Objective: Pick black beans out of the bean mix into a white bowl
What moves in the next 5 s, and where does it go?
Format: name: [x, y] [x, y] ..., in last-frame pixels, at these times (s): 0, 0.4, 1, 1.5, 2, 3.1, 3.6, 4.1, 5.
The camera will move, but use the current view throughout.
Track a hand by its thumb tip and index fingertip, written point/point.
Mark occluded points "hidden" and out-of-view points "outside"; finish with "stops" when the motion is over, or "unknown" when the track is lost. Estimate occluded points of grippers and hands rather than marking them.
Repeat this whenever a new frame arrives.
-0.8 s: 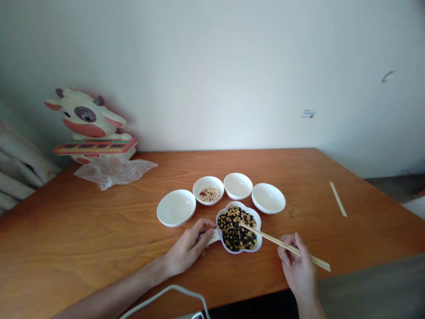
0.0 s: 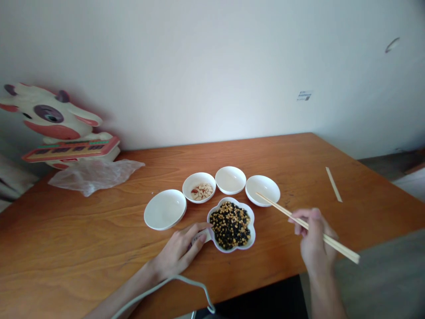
pair of wooden chopsticks: [308, 228] [292, 203] [313, 208] [251, 184] [250, 181] [274, 241] [277, 242] [284, 246] [269, 249]
left hand: [205, 237]/[213, 228] [208, 246]/[213, 230] [206, 247]/[211, 231] [203, 248]/[208, 233] [203, 248]/[208, 231] [197, 240]/[202, 236] [200, 239]/[204, 241] [199, 240]/[207, 237] [200, 245]/[205, 242]
right hand: [314, 214]/[294, 219] [288, 185]/[279, 204] [310, 189]/[293, 201] [246, 171]/[246, 187] [243, 166]/[243, 187] [296, 238]/[270, 239] [299, 237]/[272, 236] [306, 244]/[275, 243] [275, 242]/[258, 244]

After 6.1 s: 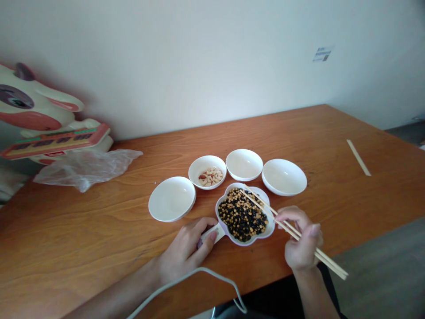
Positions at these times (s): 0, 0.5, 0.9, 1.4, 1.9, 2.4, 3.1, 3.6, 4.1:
pair of wooden chopsticks: [294, 233] [285, 234] [285, 231] [289, 233] [283, 232] [285, 232] [283, 233] [285, 234] [288, 235]
right hand: [313, 227]/[278, 222] [292, 226]/[270, 225] [291, 223]/[269, 223] [297, 226]/[272, 224] [287, 223]/[268, 223] [294, 224]/[270, 224] [283, 223]/[268, 224] [290, 226]/[270, 226] [296, 227]/[272, 226]

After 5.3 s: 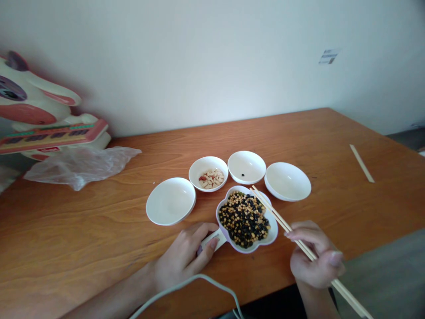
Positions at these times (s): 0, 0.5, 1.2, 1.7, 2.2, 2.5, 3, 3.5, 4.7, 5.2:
pair of wooden chopsticks: [311, 255] [306, 245] [308, 245] [308, 242] [304, 238] [303, 238] [302, 239] [303, 227] [306, 220] [304, 229]
left hand: [216, 242]/[221, 238] [216, 243]/[221, 238] [216, 243]/[221, 238] [216, 243]/[221, 237] [217, 242]/[222, 237] [216, 243]/[221, 237] [217, 242]/[222, 237] [216, 243]/[221, 237] [215, 239]/[220, 226] [213, 242]/[207, 243]
right hand: [335, 254]/[290, 238] [338, 246]/[286, 235] [341, 248]/[286, 235] [352, 245]/[289, 236] [343, 235]/[287, 232] [340, 237]/[286, 233] [341, 238]/[284, 233] [333, 222]/[294, 220] [295, 203]/[280, 217] [290, 210]/[278, 227]

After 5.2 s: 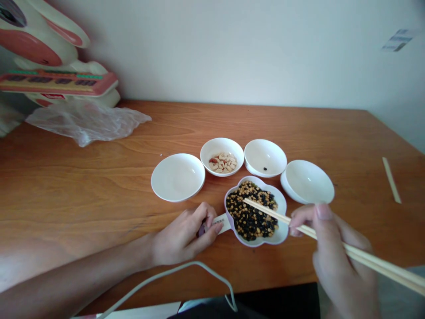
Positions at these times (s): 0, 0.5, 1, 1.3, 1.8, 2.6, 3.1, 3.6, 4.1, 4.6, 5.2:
pair of wooden chopsticks: [335, 243] [330, 266] [313, 263] [314, 263] [323, 266] [322, 173] [325, 166] [320, 170] [330, 190] [333, 212] [333, 224]
left hand: [217, 229]/[210, 228] [218, 229]/[205, 236] [218, 229]/[204, 235] [218, 229]/[204, 235] [218, 229]/[204, 236] [218, 228]/[204, 235] [217, 228]/[204, 234] [217, 229]/[204, 236] [218, 237]/[203, 242] [215, 234]/[200, 239] [215, 228]/[198, 236]
right hand: [320, 218]/[297, 232] [327, 235]/[287, 235] [326, 246]/[277, 238] [310, 234]/[272, 232] [330, 241]/[274, 236] [312, 146]/[284, 175] [313, 141]/[289, 175] [306, 146]/[286, 176] [317, 164]/[291, 185] [330, 185]/[294, 193] [335, 199]/[297, 200]

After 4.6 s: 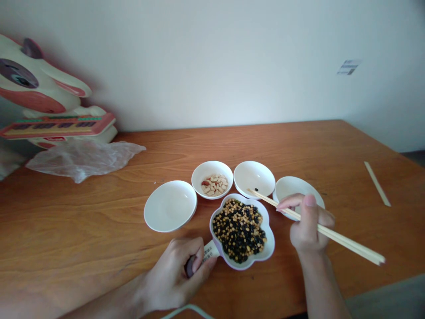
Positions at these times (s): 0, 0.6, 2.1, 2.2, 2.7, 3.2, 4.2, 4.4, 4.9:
pair of wooden chopsticks: [315, 226] [318, 239] [323, 283] [325, 282] [332, 291] [324, 282] [355, 280] [355, 269] [315, 256]
right hand: [308, 200]/[280, 210] [315, 213]/[284, 217] [356, 274]/[288, 266] [362, 279]/[291, 267] [374, 291]/[293, 270] [367, 280]/[288, 262] outside/[322, 254] [422, 290]/[314, 236] [347, 248]/[281, 237]

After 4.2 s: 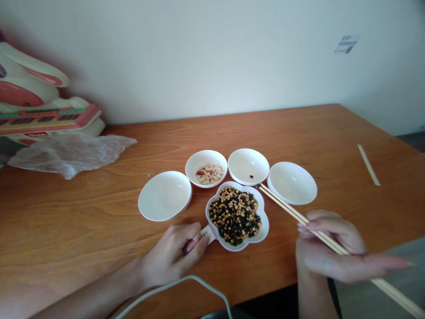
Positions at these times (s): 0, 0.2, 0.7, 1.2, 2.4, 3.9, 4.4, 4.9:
pair of wooden chopsticks: [341, 252] [342, 242] [305, 233] [294, 225] [290, 226] [315, 235] [306, 242] [280, 232]
right hand: [424, 281]/[312, 232] [401, 255]/[305, 216] [335, 224]/[274, 219] [309, 213]/[265, 214] [310, 216]/[262, 216] [350, 232]/[286, 214] [337, 243]/[275, 221] [294, 232]/[256, 220]

